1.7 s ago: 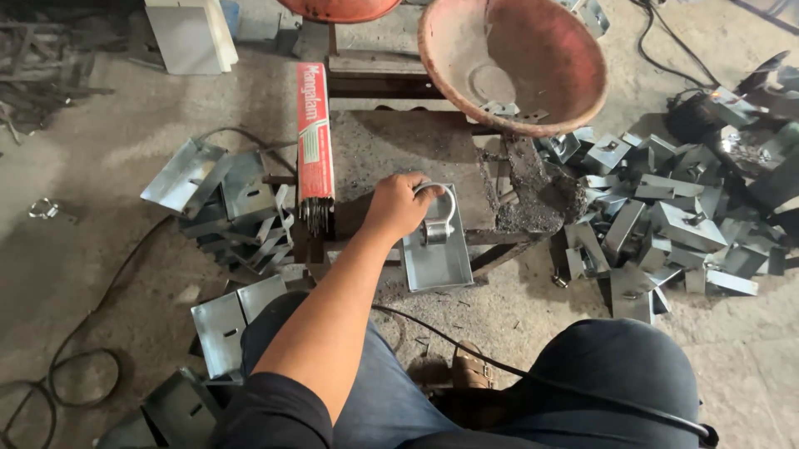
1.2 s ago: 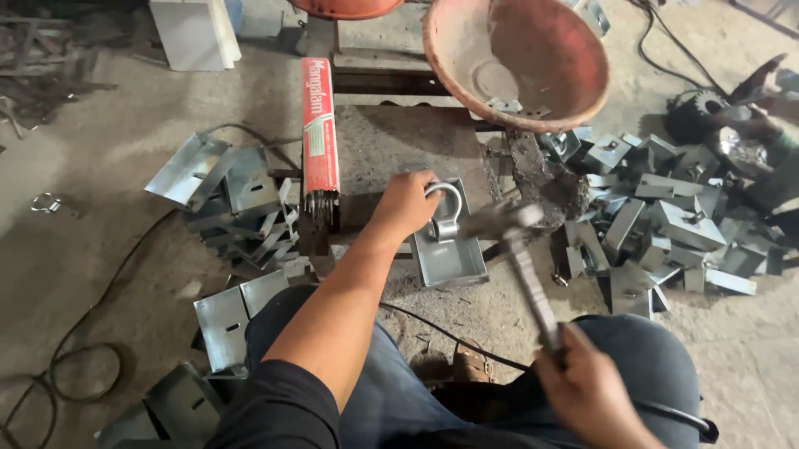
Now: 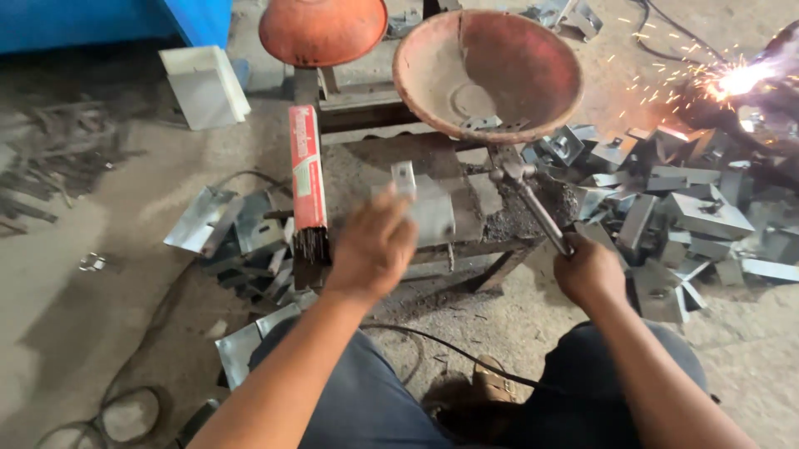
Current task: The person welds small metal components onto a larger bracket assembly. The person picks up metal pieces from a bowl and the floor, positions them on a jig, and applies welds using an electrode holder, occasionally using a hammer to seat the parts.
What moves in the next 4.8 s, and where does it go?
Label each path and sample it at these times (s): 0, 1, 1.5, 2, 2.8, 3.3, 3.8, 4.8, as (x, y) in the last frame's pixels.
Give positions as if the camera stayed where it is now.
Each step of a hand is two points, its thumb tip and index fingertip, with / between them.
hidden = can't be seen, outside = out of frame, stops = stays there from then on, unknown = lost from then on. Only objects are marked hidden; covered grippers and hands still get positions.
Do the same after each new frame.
steel-handled hammer: (533, 203) (559, 234) stops
black electrode holder with cable: hidden hidden hidden (745, 341) (481, 247) (480, 245) (479, 243) (516, 218)
left hand: (410, 241)/(407, 227) (425, 200)/(416, 184) (418, 197)/(414, 192) (420, 196)/(417, 191) (417, 198)/(413, 191) (416, 197)/(413, 189) (417, 192)/(418, 188) (408, 193)/(400, 184)
right hand: (560, 258)/(565, 242) (572, 255)/(587, 237) unknown

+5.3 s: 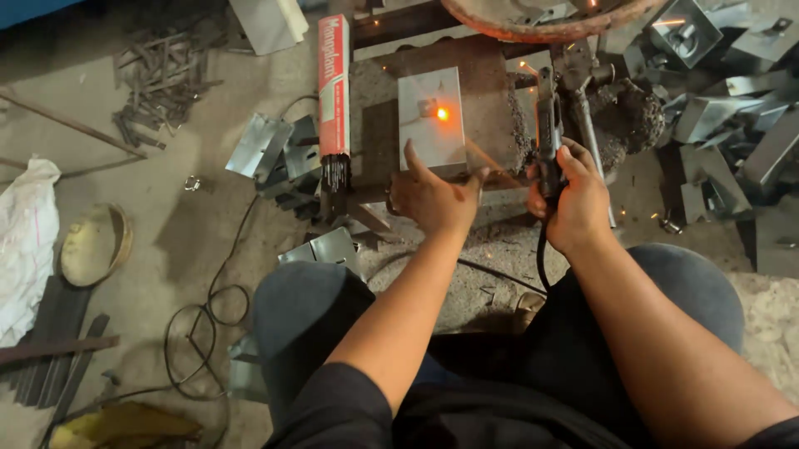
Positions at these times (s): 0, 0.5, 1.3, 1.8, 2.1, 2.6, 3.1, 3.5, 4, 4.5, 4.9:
galvanized metal tray bracket with ring latch: (431, 120) (419, 129) (449, 128) stops
black electrode holder with cable: (548, 131) (579, 145) (503, 167) (502, 162) (505, 166) (504, 162) (508, 161) (567, 131) (447, 185) (437, 178) (441, 178)
long welding rod: hidden hidden hidden hidden hidden hidden (363, 182) (362, 209) (317, 257) (385, 266) (386, 259)
left hand: (485, 170)/(408, 139) (364, 181)/(433, 166) (391, 178)/(366, 111) (340, 166)/(321, 164) (340, 165)/(327, 164) (343, 170)/(333, 174) (387, 236)/(357, 230) (378, 287)/(352, 290) (188, 147)/(213, 163) (330, 158)/(338, 164) (330, 153)/(340, 159)
right hand: (567, 149)/(552, 139) (609, 140)/(586, 140) (505, 202)/(525, 167) (511, 201)/(519, 164) (513, 196)/(521, 166) (516, 189)/(520, 165) (520, 188)/(523, 169) (567, 165)/(566, 130) (452, 252)/(443, 217) (424, 225)/(426, 198) (435, 222)/(438, 210)

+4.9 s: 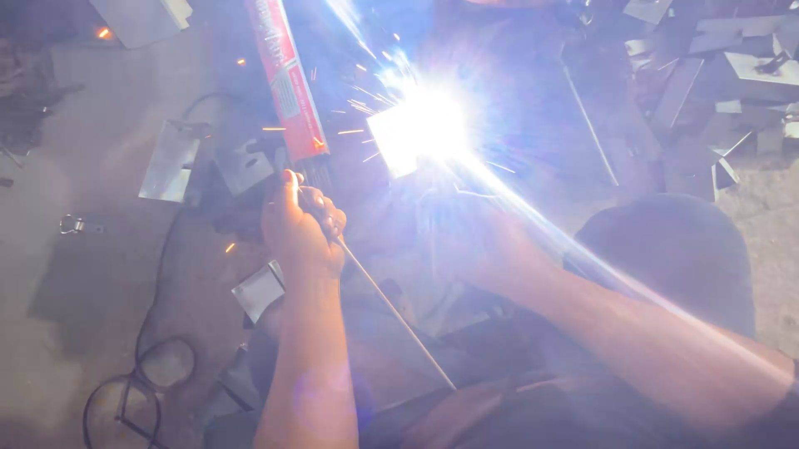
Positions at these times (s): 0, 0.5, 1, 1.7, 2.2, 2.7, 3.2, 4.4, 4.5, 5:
galvanized metal tray bracket with ring latch: (431, 126) (431, 126) (431, 126) (434, 130) (402, 122) (394, 123) stops
black electrode holder with cable: (431, 186) (437, 184) (443, 182) (462, 169) (434, 133) (433, 130) (438, 121) (523, 81) (575, 117) (600, 205)
long welding rod: (378, 289) (382, 287) (390, 288) (400, 294) (387, 296) (378, 272) (385, 274) (362, 270) (388, 265) (437, 272)
left hand: (287, 175)/(301, 181) (294, 171)/(306, 175) (308, 172)/(317, 176) (323, 178)/(334, 187) (318, 180)/(337, 186) (330, 183)/(346, 189) (342, 187)/(357, 197) (308, 190)/(327, 195) (348, 192)/(363, 193) (462, 199)/(465, 226)
right hand: (429, 236)/(431, 223) (426, 227)/(430, 219) (433, 230)/(438, 215) (482, 204)/(470, 185) (464, 150)/(461, 143) (458, 167)/(473, 115) (464, 181)/(476, 130) (543, 101)/(525, 93) (598, 144)/(549, 149) (586, 254)/(571, 202)

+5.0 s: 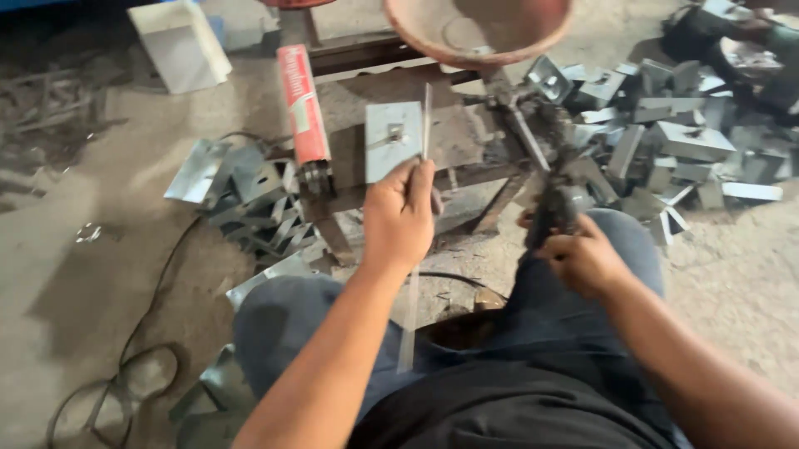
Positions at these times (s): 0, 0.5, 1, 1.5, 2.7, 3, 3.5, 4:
galvanized metal tray bracket with ring latch: (393, 141) (393, 141) (393, 141) (393, 141) (401, 159) (462, 153) stops
black electrode holder with cable: (554, 210) (543, 221) (537, 223) (569, 235) (636, 247) (682, 244) (673, 269) (679, 258)
long welding rod: (417, 237) (438, 257) (413, 260) (443, 200) (607, 129) (661, 124) (641, 172) (641, 163)
left hand: (440, 175)/(442, 203) (503, 216)/(502, 197) (487, 223)/(494, 206) (430, 204)/(432, 192) (364, 213)/(348, 128) (351, 185)/(336, 102) (480, 79)/(468, 61) (453, 81)/(453, 75)
right hand: (543, 249)/(532, 208) (533, 257)/(528, 240) (532, 257)/(532, 249) (561, 260)/(545, 229) (646, 231)/(621, 240) (700, 233)/(682, 231) (679, 265)/(673, 250) (688, 253)/(671, 244)

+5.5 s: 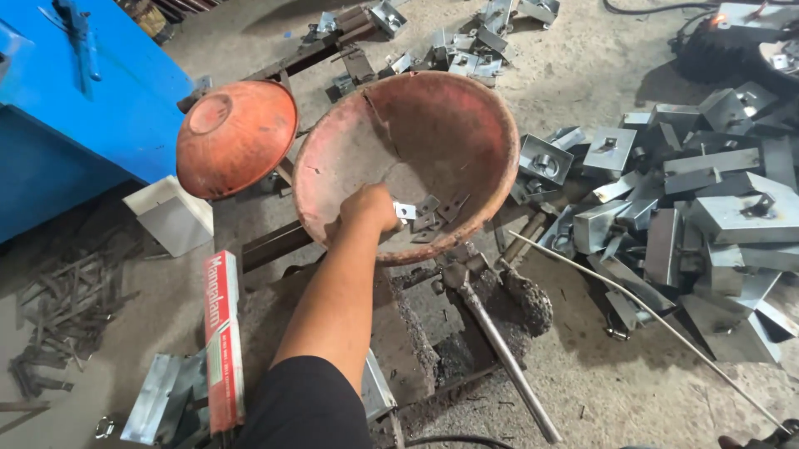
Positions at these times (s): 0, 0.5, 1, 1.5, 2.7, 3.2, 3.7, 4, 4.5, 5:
long welding rod: hidden hidden (666, 304) (700, 372) hidden (676, 409) (633, 435) (635, 413) (618, 339) (517, 435)
small metal tabs with holes: (403, 211) (396, 190) (387, 163) (331, 428) outside outside outside outside outside outside
left hand: (396, 225)/(385, 206) (442, 217)/(441, 196) (398, 178)/(391, 166) (300, 408)/(340, 403) outside outside outside outside outside outside

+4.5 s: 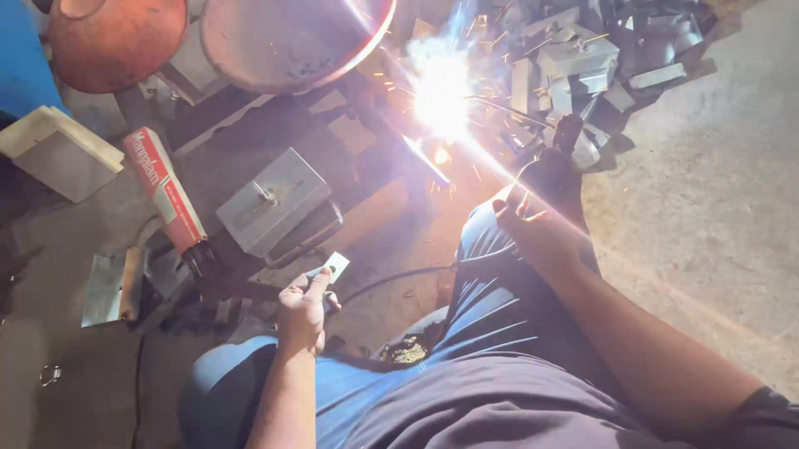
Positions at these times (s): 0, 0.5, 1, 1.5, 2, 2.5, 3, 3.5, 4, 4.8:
black electrode holder with cable: (553, 168) (569, 178) (468, 270) (452, 267) (455, 256) (466, 246) (466, 246) (478, 244) (370, 433) (346, 387)
long welding rod: (506, 107) (446, 149) (345, 220) (337, 222) (340, 213) (357, 201) (359, 200) (376, 176) (260, 357) (264, 318)
small metal tabs with holes: (333, 267) (331, 258) (278, 237) (278, 233) (278, 230) (278, 230) (278, 230) (279, 229) (292, 222) hidden
left hand: (325, 270)/(333, 270) (323, 264)/(332, 266) (277, 247)/(285, 247) (276, 244)/(287, 253) (276, 242)/(289, 250) (279, 239)/(286, 247) (279, 241)/(285, 254) (281, 236)/(287, 260) (361, 247)/(369, 253) (427, 295)/(418, 292)
right hand: (499, 211)/(518, 235) (516, 202)/(555, 171) (442, 324)/(460, 229) (425, 323)/(445, 251) (434, 309)/(444, 251) (451, 288)/(456, 229) (450, 285)/(453, 215) (462, 263)/(472, 241) outside/(343, 406) (373, 404)/(324, 371)

